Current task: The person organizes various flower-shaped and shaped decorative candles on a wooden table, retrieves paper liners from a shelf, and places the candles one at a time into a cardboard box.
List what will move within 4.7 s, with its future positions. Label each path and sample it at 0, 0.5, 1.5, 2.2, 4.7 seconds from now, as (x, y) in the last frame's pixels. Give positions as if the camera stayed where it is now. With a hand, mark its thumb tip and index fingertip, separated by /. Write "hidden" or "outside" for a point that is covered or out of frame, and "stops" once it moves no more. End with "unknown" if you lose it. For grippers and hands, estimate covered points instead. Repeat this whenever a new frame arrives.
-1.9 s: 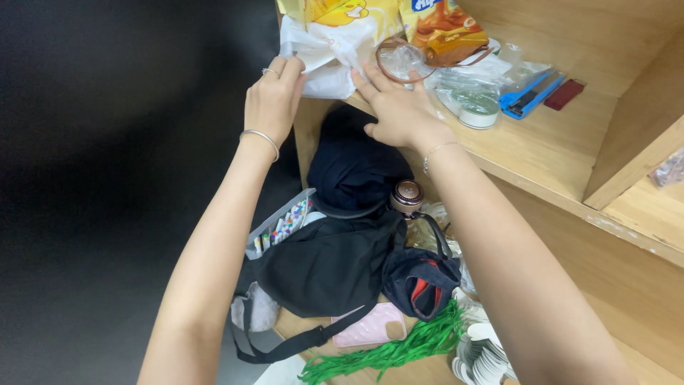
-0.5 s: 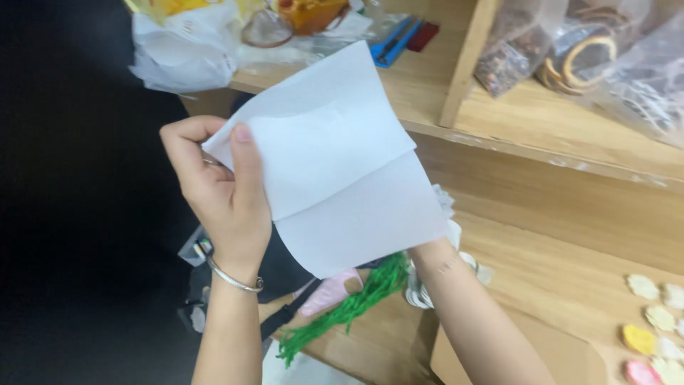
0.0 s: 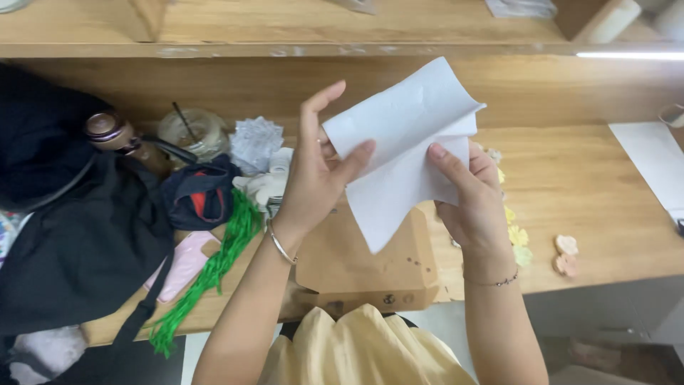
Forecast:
white paper tissue: (398, 134) (479, 256) (352, 197) (405, 177) hidden
white paper tissue: (406, 187) (505, 288) outside hidden hidden
brown cardboard box: (366, 262) (366, 262) (366, 262) (366, 262) (377, 203)
left hand: (364, 140)/(345, 100) (485, 233)/(496, 201) (359, 147)/(398, 139) (399, 151)/(438, 132) (313, 150)/(322, 141)
right hand: (435, 153)/(424, 141) (516, 236)/(504, 233) outside outside (560, 234)/(540, 235)

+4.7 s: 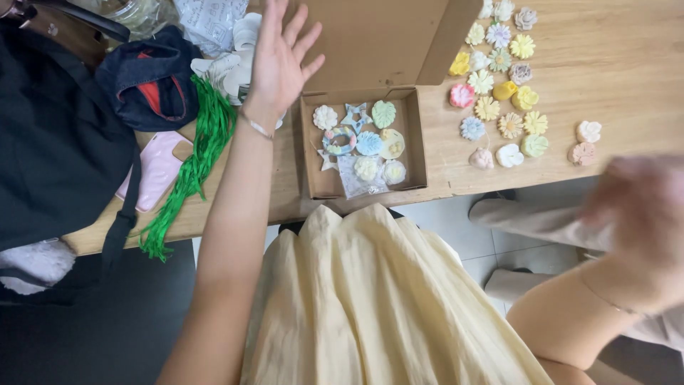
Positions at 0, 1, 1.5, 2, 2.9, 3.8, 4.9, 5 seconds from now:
brown cardboard box: (363, 102) (363, 87) stops
clear plastic bag with printed slip: (362, 176) (354, 173) (379, 141) (368, 146) (380, 142) (403, 126) (342, 186) (344, 185)
cream flower candle: (367, 168) (357, 172) hidden hidden (359, 128) (394, 121) (384, 129) (382, 133)
left hand: (272, 14)/outside (337, 162)/(324, 140) (372, 154)/(370, 134) (360, 155)/(360, 134) (356, 137)/(344, 99) (384, 100)/(389, 73) (388, 144)/(383, 112) (386, 144)/(379, 117)
right hand: (611, 160)/(580, 157) (368, 191)/(367, 187) (393, 141)/(407, 114) (414, 134)/(402, 133) (408, 149)/(414, 139) (409, 139)/(395, 119) (399, 143)/(390, 130) (397, 146)/(388, 134)

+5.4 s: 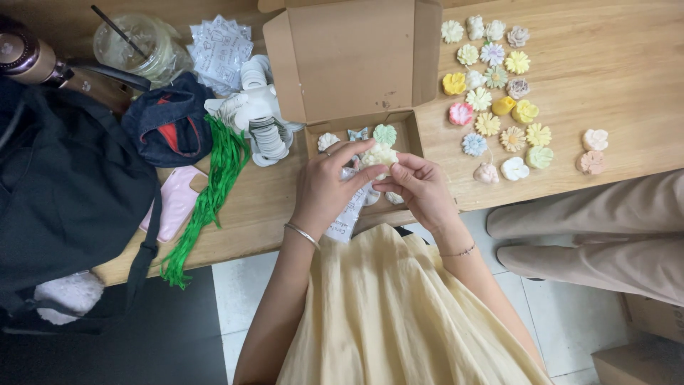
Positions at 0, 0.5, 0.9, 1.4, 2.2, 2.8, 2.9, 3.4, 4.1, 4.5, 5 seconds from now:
clear plastic bag with printed slip: (346, 212) (356, 214) (374, 216) (380, 212) (371, 223) (370, 212) (369, 210) (367, 219) (373, 219) (349, 214) (334, 181)
cream flower candle: (378, 159) (374, 155) (406, 148) (411, 153) (413, 153) (403, 155) (401, 159) (397, 166) (454, 178) (451, 165) (456, 170)
left hand: (381, 170)/(369, 142) (392, 176)/(373, 135) (405, 168)/(397, 115) (419, 179)/(400, 121) (412, 174)/(404, 137) (401, 168)/(395, 141) (394, 168)/(390, 149) (399, 185)/(399, 153) (399, 195)/(387, 176) (343, 180)/(340, 170) (297, 170)/(297, 172)
right hand: (397, 168)/(385, 160) (406, 157)/(389, 146) (399, 165)/(395, 145) (447, 146)/(400, 137) (444, 142)/(401, 140) (438, 151)/(410, 139) (430, 157)/(412, 137) (413, 179)/(418, 139) (450, 184)/(463, 163) (445, 165)/(464, 161) (392, 172)/(397, 147)

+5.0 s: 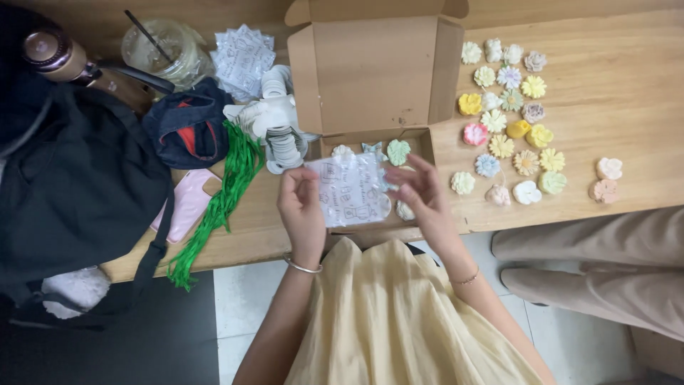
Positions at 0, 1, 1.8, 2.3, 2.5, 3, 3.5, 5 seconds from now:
clear plastic bag with printed slip: (348, 189) (325, 187) (226, 19) (243, 36) (241, 51) stops
blue floral ring-shaped wax piece: (357, 169) (357, 169) (357, 169) (357, 169) (357, 169) (357, 169) (364, 175) (414, 170)
left hand: (313, 178)/(313, 179) (296, 174)/(307, 163) (257, 34)/(250, 9) (261, 57)/(256, 41) (272, 50)/(268, 35) (369, 198)/(359, 155) (374, 190)/(355, 156) (417, 192)/(392, 141)
right hand: (406, 183)/(412, 159) (389, 185)/(381, 182) (409, 189)/(402, 188) (408, 199)/(401, 191) (402, 201)/(398, 193) (391, 219)/(389, 205) (398, 228)/(397, 216) (452, 156)/(414, 136)

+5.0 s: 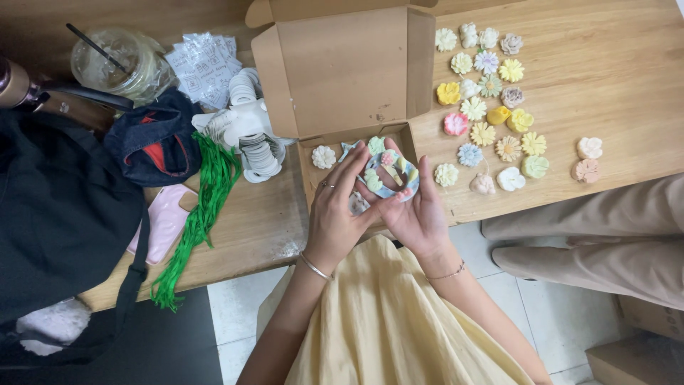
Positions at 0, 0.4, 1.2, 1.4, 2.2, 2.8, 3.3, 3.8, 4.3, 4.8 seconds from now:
blue floral ring-shaped wax piece: (390, 176) (389, 176) (393, 175) (390, 176) (380, 166) (374, 176) (365, 176) (361, 175) (338, 160) (360, 175)
left hand: (394, 199)/(365, 150) (407, 213)/(364, 148) (398, 208)/(368, 152) (397, 212)/(365, 151) (392, 197)/(353, 147) (390, 201)/(348, 146) (385, 205)/(348, 155) (370, 204)/(358, 162) (314, 163)/(360, 164) (378, 197)/(339, 151)
right hand: (428, 158)/(388, 140) (420, 164)/(388, 141) (426, 165)/(406, 140) (425, 169)/(405, 145) (423, 167)/(381, 149) (422, 170)/(386, 147) (389, 187)/(373, 158) (387, 190)/(380, 157) (409, 174)/(396, 159) (386, 183)/(375, 153)

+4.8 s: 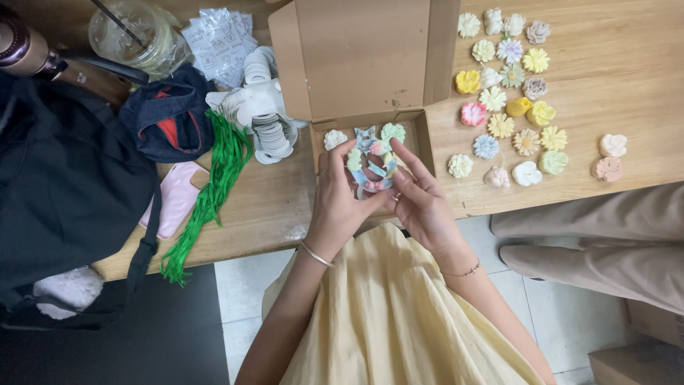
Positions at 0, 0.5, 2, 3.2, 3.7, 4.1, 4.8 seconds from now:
blue floral ring-shaped wax piece: (372, 166) (378, 163) (468, 152) (446, 63) (455, 60) stops
white star-shaped wax piece: (361, 188) (361, 188) (361, 188) (361, 188) (346, 197) (349, 201) (390, 178)
left hand: (390, 189)/(352, 140) (395, 192)/(360, 134) (417, 224)/(410, 178) (372, 200)/(365, 184) (346, 212)/(347, 180) (344, 210)/(341, 183) (395, 200)/(376, 153)
right hand: (399, 174)/(388, 144) (404, 177)/(393, 146) (474, 157)/(474, 150) (456, 61)/(459, 59) (433, 143)/(433, 135) (408, 191)/(407, 183) (425, 160)/(390, 144)

